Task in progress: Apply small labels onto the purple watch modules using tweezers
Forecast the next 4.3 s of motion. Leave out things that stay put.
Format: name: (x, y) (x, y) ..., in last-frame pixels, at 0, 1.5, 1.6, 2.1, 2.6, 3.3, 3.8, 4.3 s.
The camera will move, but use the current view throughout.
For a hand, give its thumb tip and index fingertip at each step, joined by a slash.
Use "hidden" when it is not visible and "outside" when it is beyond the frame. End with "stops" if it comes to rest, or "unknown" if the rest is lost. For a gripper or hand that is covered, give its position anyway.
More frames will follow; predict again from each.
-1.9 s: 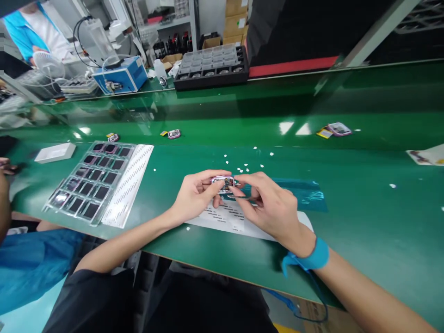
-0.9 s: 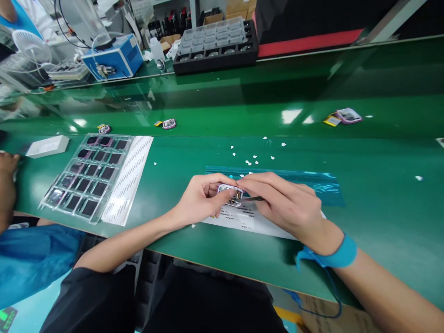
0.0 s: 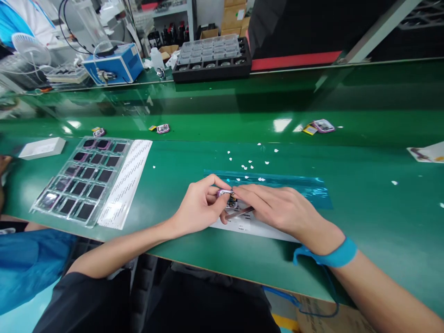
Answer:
purple watch module with yellow battery: (229, 199) (232, 205) stops
metal tweezers: (241, 212) (292, 202) (295, 209) (283, 202) (286, 202) (291, 203) (300, 199) (290, 201)
left hand: (235, 199)/(227, 194) (237, 203)/(240, 206) (237, 203)/(240, 207) (237, 203)/(240, 205) (240, 206)/(242, 209) (240, 205)/(241, 206) stops
right hand: (257, 192)/(236, 193) (270, 197)/(279, 230) (274, 199)/(275, 232) (274, 195)/(292, 235) (274, 193)/(296, 236) (278, 194)/(297, 235) (289, 189)/(304, 232) (277, 191)/(283, 231)

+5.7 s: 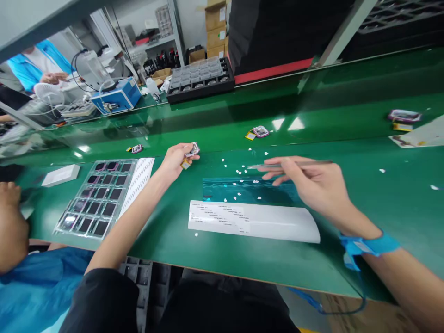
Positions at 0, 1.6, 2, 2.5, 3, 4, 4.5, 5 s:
purple watch module with yellow battery: (192, 151) (196, 172) (194, 170) (228, 216) (227, 209) (238, 221) (238, 220) (217, 209)
metal tweezers: (288, 166) (276, 188) (274, 188) (267, 196) (273, 188) (267, 194) (267, 193) (291, 192)
left hand: (197, 145)/(195, 150) (203, 168)/(196, 173) (199, 163)/(191, 169) (233, 218)/(237, 219) (234, 210)/(234, 211) (248, 234)/(251, 212) (248, 234)/(250, 212) (216, 210)/(229, 207)
right hand: (280, 157)/(268, 173) (261, 185)/(257, 206) (260, 187)/(257, 206) (253, 196)/(258, 215) (262, 183)/(262, 201) (254, 189)/(251, 213) (253, 189)/(249, 213) (260, 217)/(247, 207)

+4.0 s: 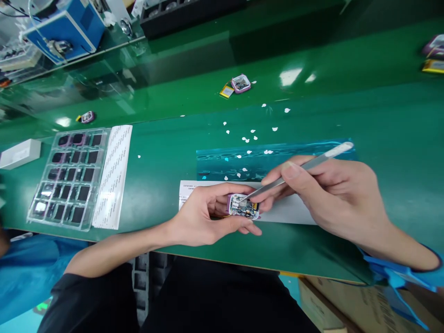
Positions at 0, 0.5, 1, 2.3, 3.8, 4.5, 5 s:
purple watch module with yellow battery: (242, 206) (242, 205) (214, 193) (192, 144) (201, 168) (201, 170) (207, 170)
metal tweezers: (297, 172) (296, 171) (341, 168) (285, 189) (257, 218) (251, 220) (262, 220)
left hand: (256, 225)/(259, 194) (255, 225)/(259, 194) (212, 195)/(230, 190) (195, 150)/(202, 147) (207, 167)/(189, 177) (213, 171)/(191, 180) (221, 170)/(203, 177)
right hand: (274, 165)/(263, 200) (272, 165)/(261, 201) (277, 206)/(256, 190) (261, 175)/(246, 165) (257, 207)/(221, 198) (250, 216)/(216, 202) (249, 207)/(218, 195)

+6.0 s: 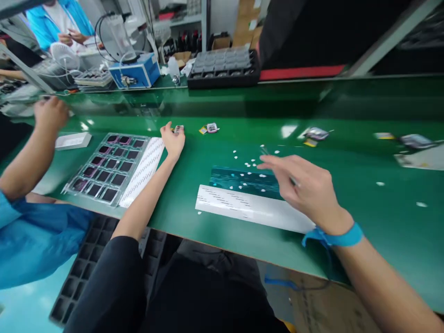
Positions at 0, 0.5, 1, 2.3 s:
purple watch module with yellow battery: (179, 130) (167, 128) stops
metal tweezers: (277, 165) (340, 189) (366, 183) hidden
blue plastic film strip: (255, 183) (255, 183) (255, 183) (238, 178)
left hand: (181, 130)/(176, 123) (238, 183)/(242, 172) (232, 176)/(237, 169) (234, 168)/(234, 155)
right hand: (271, 171)/(261, 164) (317, 178)/(321, 170) (360, 173)/(357, 168) unknown

